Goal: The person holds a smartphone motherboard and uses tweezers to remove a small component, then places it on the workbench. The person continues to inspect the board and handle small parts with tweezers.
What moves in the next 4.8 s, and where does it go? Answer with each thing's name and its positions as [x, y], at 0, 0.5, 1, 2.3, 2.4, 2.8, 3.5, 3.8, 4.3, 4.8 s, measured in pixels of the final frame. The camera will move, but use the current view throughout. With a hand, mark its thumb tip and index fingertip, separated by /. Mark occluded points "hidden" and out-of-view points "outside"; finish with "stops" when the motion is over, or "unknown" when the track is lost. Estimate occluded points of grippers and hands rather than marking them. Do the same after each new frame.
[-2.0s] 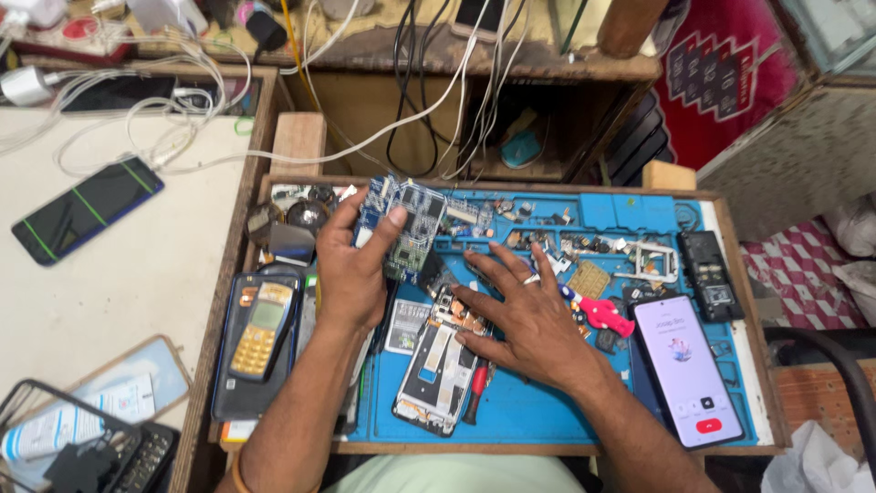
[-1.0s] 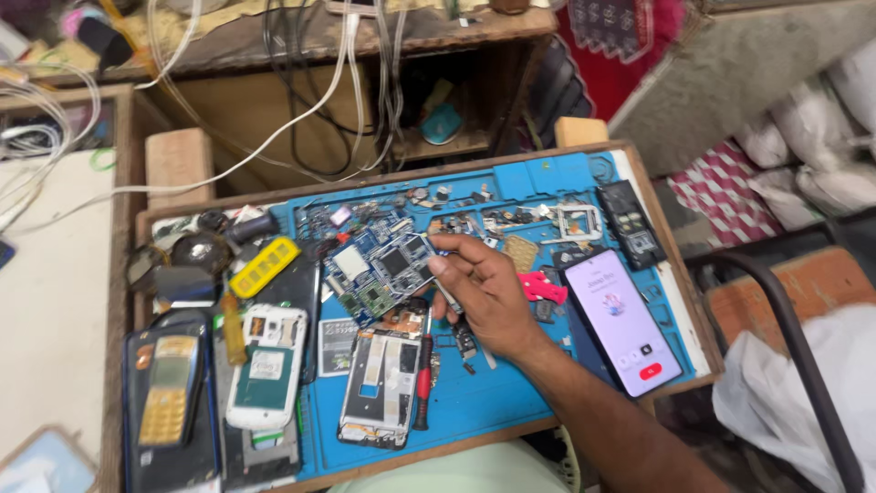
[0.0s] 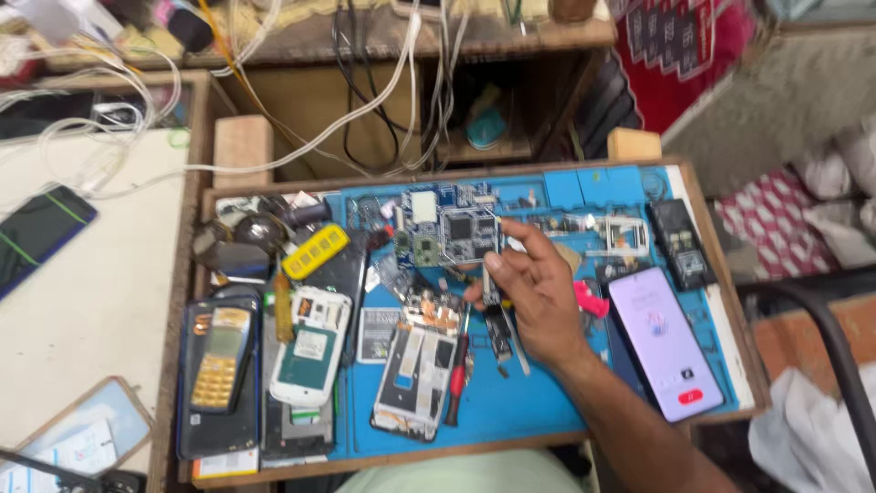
blue circuit board: [449, 229] [443, 232] [417, 227] [420, 229] [423, 229] [422, 232] [407, 243] [418, 227] [443, 239] [432, 235]
left hand: [271, 268]/[220, 206] [385, 236]/[392, 206] [362, 243]/[380, 226] [358, 244]/[375, 218] [360, 246]/[379, 220] [358, 247]/[377, 231] [368, 243]/[365, 224] [402, 261]/[362, 199] [433, 288]/[388, 206] [427, 285]/[377, 204]
right hand: [493, 262]/[493, 227] [487, 264]/[485, 234] [478, 275]/[473, 247] [477, 279]/[472, 245] [477, 279]/[472, 247] [475, 279]/[472, 252] [444, 312]/[444, 283] [469, 282]/[476, 227] [478, 273]/[488, 221] [478, 273]/[485, 223]

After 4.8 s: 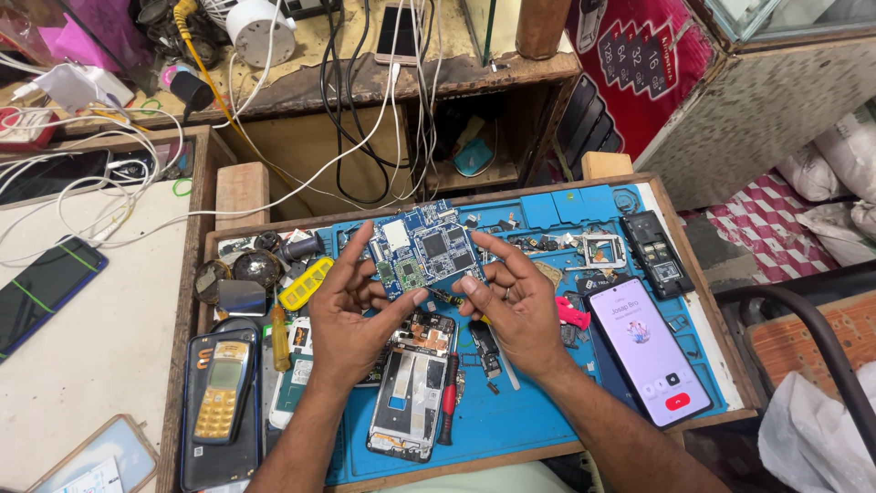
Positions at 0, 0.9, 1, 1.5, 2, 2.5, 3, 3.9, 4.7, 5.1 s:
blue circuit board: [423, 249] [421, 254] [423, 256] [423, 267] [417, 272] [416, 269] [419, 254] [417, 253] [418, 264] [409, 266]
left hand: [419, 297]/[369, 222] [383, 271]/[372, 236] [385, 273]/[376, 238] [380, 268]/[377, 255] [369, 261]/[371, 244] [377, 263]/[376, 239] [391, 266]/[378, 228] [377, 259]/[376, 249] [365, 254]/[369, 279] [349, 255]/[356, 283]
right hand: [468, 285]/[474, 236] [469, 287]/[468, 251] [473, 283]/[469, 253] [481, 276]/[469, 263] [469, 285]/[457, 251] [467, 288]/[456, 256] [467, 288]/[461, 253] [457, 299]/[462, 254] [455, 303]/[465, 254] [447, 314]/[454, 246]

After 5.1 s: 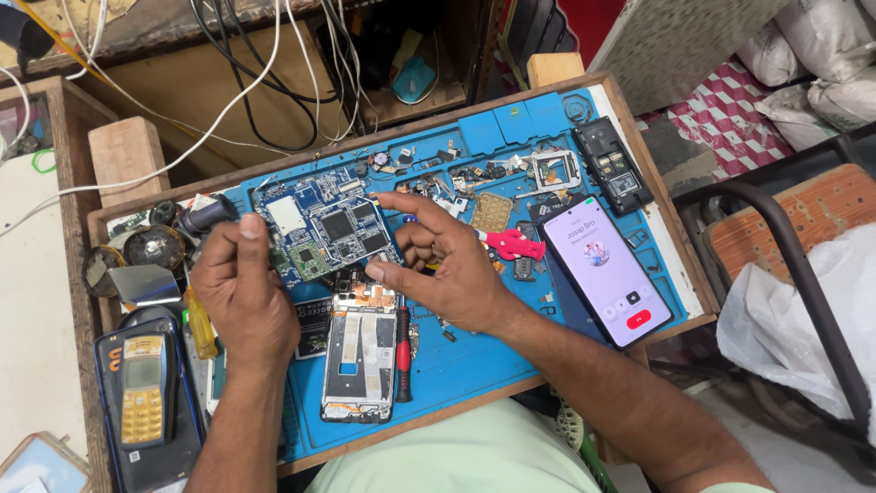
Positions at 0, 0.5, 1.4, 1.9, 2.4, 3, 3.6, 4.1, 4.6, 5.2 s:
blue circuit board: [326, 226] [318, 227] hidden hidden hidden [282, 233] [333, 206] [314, 185] [295, 174] [297, 176]
smartphone with lit call screen: [606, 271] [606, 271] [571, 268] [580, 266] [561, 287] [593, 264] [731, 303] outside outside outside
left hand: [248, 223]/[265, 254] [244, 219]/[262, 234] unknown
right hand: [378, 275]/[377, 196] [394, 274]/[402, 194] [571, 314]/[617, 222] [592, 317]/[635, 221] [629, 308]/[568, 245] [690, 263]/[628, 221] [823, 363]/[720, 249] outside outside outside

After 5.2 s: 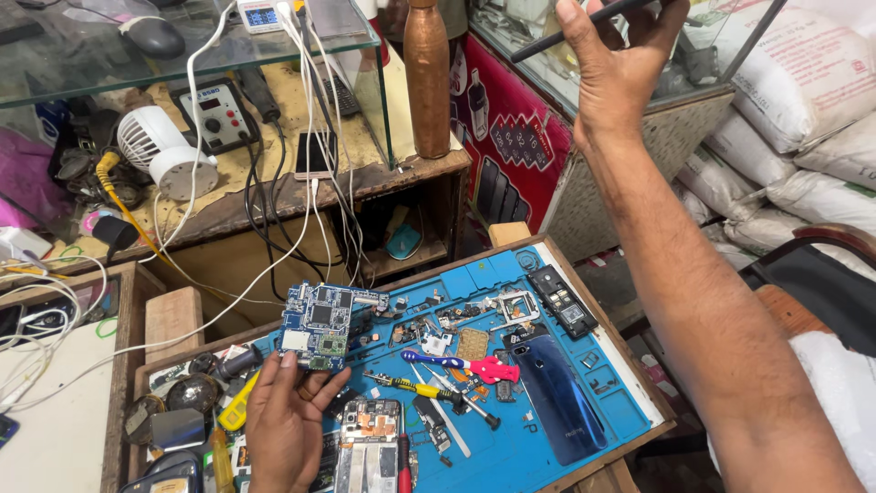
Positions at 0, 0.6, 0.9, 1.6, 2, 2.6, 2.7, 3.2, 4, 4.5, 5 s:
blue circuit board: [319, 326] [346, 342] [357, 352] [384, 361] [397, 375] [411, 351] [418, 357] [413, 358] [407, 366] [394, 370] [395, 365]
smartphone with lit call screen: [586, 25] [610, 33] [637, 28] hidden hidden hidden hidden hidden hidden hidden hidden
left hand: [287, 358]/[305, 346] [297, 356]/[323, 351] [307, 355]/[337, 356] [334, 360]/[364, 365] [349, 364]/[376, 375] [364, 372]/[379, 356] [370, 375]/[383, 357] [368, 375]/[382, 354] [370, 374]/[372, 363] [359, 368]/[351, 347] [361, 367]/[356, 348]
right hand: [568, 22]/outside [573, 34]/[662, 0] [575, 39]/[679, 9] [424, 361]/[409, 335] [441, 354]/[435, 355] [449, 348]/[445, 316] [449, 346]/[445, 314] [449, 344]/[445, 321] [441, 356]/[439, 338] [427, 381]/[426, 358] [431, 375]/[430, 349]

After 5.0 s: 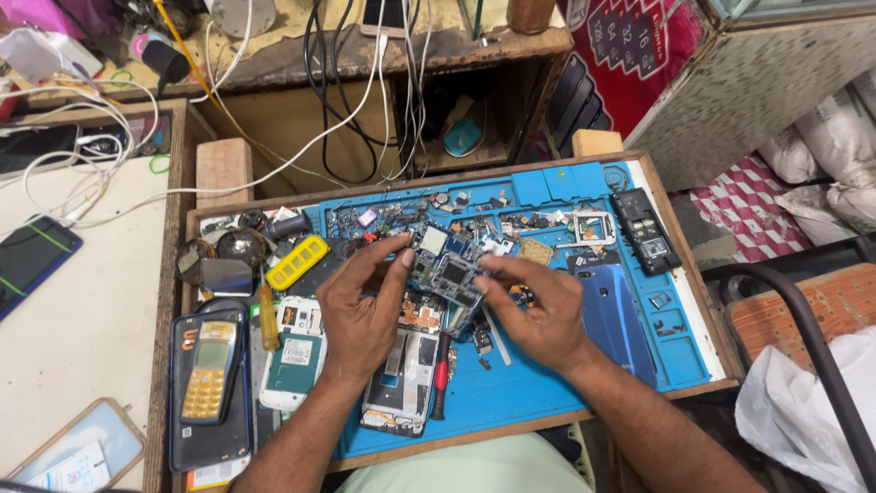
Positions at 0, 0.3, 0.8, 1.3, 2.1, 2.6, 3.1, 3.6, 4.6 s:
blue circuit board: [446, 267] [472, 258] [471, 272] [425, 235] [421, 233] [427, 236] [438, 240] [441, 236] [445, 233]
left hand: [409, 262]/[407, 241] [434, 288]/[422, 248] [466, 331]/[429, 232] [433, 286]/[378, 206] [423, 278]/[369, 203] [429, 284]/[375, 207] [443, 308]/[390, 220] [418, 276]/[380, 207] [390, 258]/[394, 224]
right hand: [483, 285]/[488, 257] [515, 253]/[524, 215] [512, 252]/[511, 218] [502, 265]/[488, 236] [491, 280]/[484, 239] [485, 279]/[485, 242] [492, 272]/[493, 238] [490, 277]/[495, 253] [498, 266]/[496, 248]

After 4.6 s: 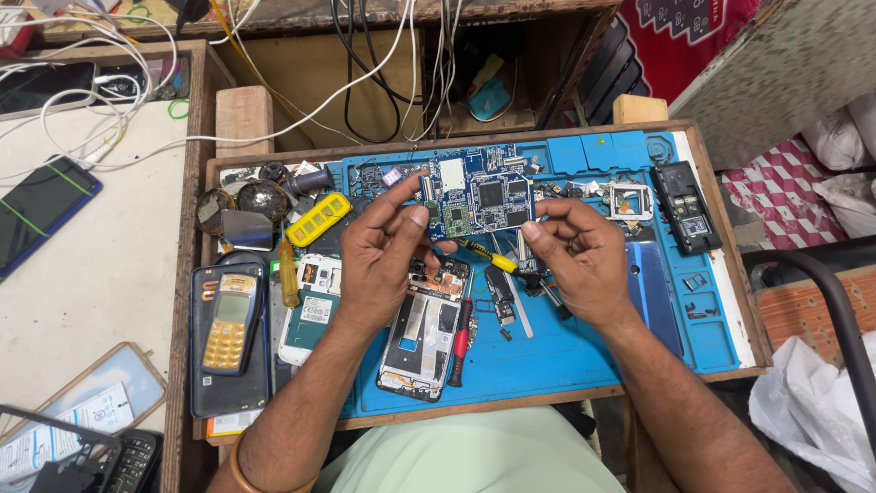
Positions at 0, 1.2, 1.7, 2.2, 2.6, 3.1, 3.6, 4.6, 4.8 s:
blue circuit board: [478, 192] [373, 165] [342, 160] [344, 164] [353, 168] [405, 196] [412, 201] [401, 206] [412, 214]
yellow and black screwdriver: [494, 257] [525, 223] [508, 237] [497, 248] [495, 247] [525, 228] [531, 226] [497, 244] [501, 244]
left hand: [420, 214]/[425, 179] [349, 182]/[349, 169] [327, 181]/[315, 162] [324, 180]/[320, 164] [333, 180]/[331, 167] [394, 196]/[386, 180] [404, 201]/[395, 183] [393, 201]/[382, 181] [406, 210]/[398, 189]
right hand: [531, 230]/[530, 212] [522, 229]/[527, 216] [504, 243]/[506, 228] [494, 256]/[495, 245] [494, 252]/[495, 241] [524, 235]/[524, 219] [524, 232]/[527, 216] [495, 253]/[495, 240] [496, 253]/[501, 242]

